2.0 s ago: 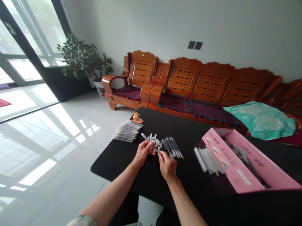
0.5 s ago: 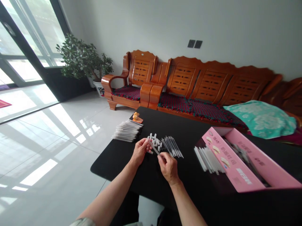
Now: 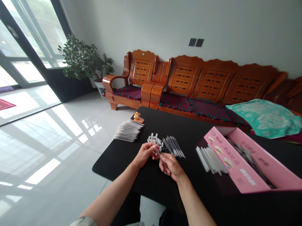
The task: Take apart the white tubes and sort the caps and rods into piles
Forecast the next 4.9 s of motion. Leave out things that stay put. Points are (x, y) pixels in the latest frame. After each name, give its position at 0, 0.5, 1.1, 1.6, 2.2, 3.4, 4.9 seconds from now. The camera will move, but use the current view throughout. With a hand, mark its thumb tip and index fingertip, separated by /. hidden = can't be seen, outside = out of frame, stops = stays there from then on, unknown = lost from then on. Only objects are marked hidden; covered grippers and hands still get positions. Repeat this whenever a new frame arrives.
white pen tube: (160, 156) (159, 156) (164, 157) (202, 157) (197, 159) stops
small white cap: (155, 149) (153, 147) (150, 143) (154, 145) hidden hidden hidden
left hand: (156, 146)/(159, 148) (153, 143)/(156, 147) (151, 140)/(152, 141) (156, 146)/(154, 146) (151, 143)/(152, 145) (138, 145)/(135, 135) (132, 149)/(134, 148)
right hand: (160, 153)/(156, 159) (158, 152)/(153, 157) (165, 157)/(162, 157) (203, 154)/(204, 154) (182, 149)/(181, 149) (180, 151)/(180, 152) (180, 151)/(179, 152)

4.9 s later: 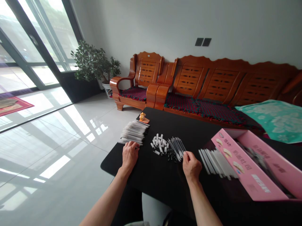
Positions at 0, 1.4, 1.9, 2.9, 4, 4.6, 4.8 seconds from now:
white pen tube: (131, 143) (165, 147) (161, 144) (160, 145) (160, 145) (159, 145) (154, 141)
left hand: (138, 148)/(140, 147) (166, 150)/(167, 150) (161, 142)/(163, 144) (161, 142)/(161, 145) (160, 142)/(161, 145) (160, 142)/(161, 145) (157, 140)/(158, 144)
right hand: (186, 153)/(185, 153) (176, 155)/(174, 154) (172, 156)/(170, 153) (170, 156)/(169, 155) stops

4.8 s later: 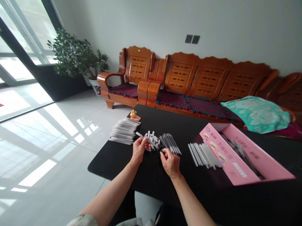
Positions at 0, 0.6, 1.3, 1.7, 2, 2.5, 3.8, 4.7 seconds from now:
white pen tube: (144, 139) (146, 139) (152, 143) (155, 147) (156, 152) (156, 153) hidden hidden
white pen tube: (120, 141) (120, 141) (120, 141) (120, 141) (120, 141) (120, 141) (120, 141) (113, 143)
thin ink rod: (155, 148) (156, 147) (167, 144) hidden hidden hidden hidden hidden
left hand: (147, 138)/(148, 141) (148, 138)/(149, 140) (152, 142)/(153, 140) (151, 141)/(154, 141) (152, 142)/(156, 143) (152, 141)/(154, 144) (152, 144)/(151, 140) (115, 144)/(117, 141)
right hand: (162, 152)/(162, 152) (163, 152)/(160, 151) (170, 150)/(170, 147) (161, 154)/(159, 154) (157, 151)/(153, 157) (155, 151)/(153, 159) (184, 147)/(183, 146) (176, 149)/(175, 149)

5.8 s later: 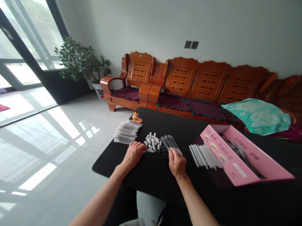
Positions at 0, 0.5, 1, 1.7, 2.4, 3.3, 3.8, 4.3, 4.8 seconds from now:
white pen tube: (144, 149) (161, 141) (154, 143) stops
left hand: (146, 150)/(146, 152) (156, 142)/(156, 144) stops
right hand: (171, 152)/(169, 149) (170, 153)/(169, 149) (165, 154)/(163, 151) stops

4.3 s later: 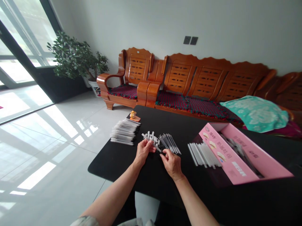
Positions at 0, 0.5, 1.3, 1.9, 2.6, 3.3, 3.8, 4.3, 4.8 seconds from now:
white pen tube: (152, 143) (152, 142) (145, 140) (138, 139) (156, 150) (158, 157) (157, 158) (169, 154) (201, 154)
thin ink rod: hidden hidden (159, 149) (170, 146) hidden hidden hidden hidden hidden
small white cap: hidden hidden hidden hidden hidden (154, 147) (152, 146) (150, 142) (147, 142)
left hand: (153, 140)/(153, 143) (153, 140)/(153, 143) (149, 139)/(150, 142) (140, 136)/(141, 137) (156, 146)/(158, 145) (154, 144)/(158, 148) (151, 142)/(155, 146) (150, 141)/(153, 141) (150, 143)/(149, 140)
right hand: (162, 153)/(162, 152) (163, 153)/(161, 152) (165, 151)/(165, 150) (173, 150)/(172, 152) (162, 155)/(161, 156) (158, 155)/(153, 162) (156, 151)/(150, 158) (170, 154)/(166, 154) (202, 149)/(203, 150)

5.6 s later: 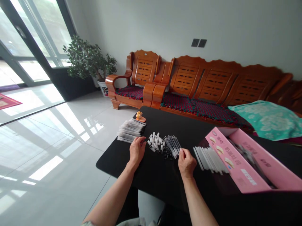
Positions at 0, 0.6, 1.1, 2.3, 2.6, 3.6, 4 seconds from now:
white pen tube: (126, 140) (130, 147) (153, 145) (155, 143) stops
left hand: (145, 142)/(146, 139) (137, 148)/(138, 148) (162, 149)/(163, 150) (155, 140)/(156, 143) stops
right hand: (182, 149)/(181, 150) (180, 149)/(180, 150) (169, 153)/(167, 149) (166, 154)/(164, 153) stops

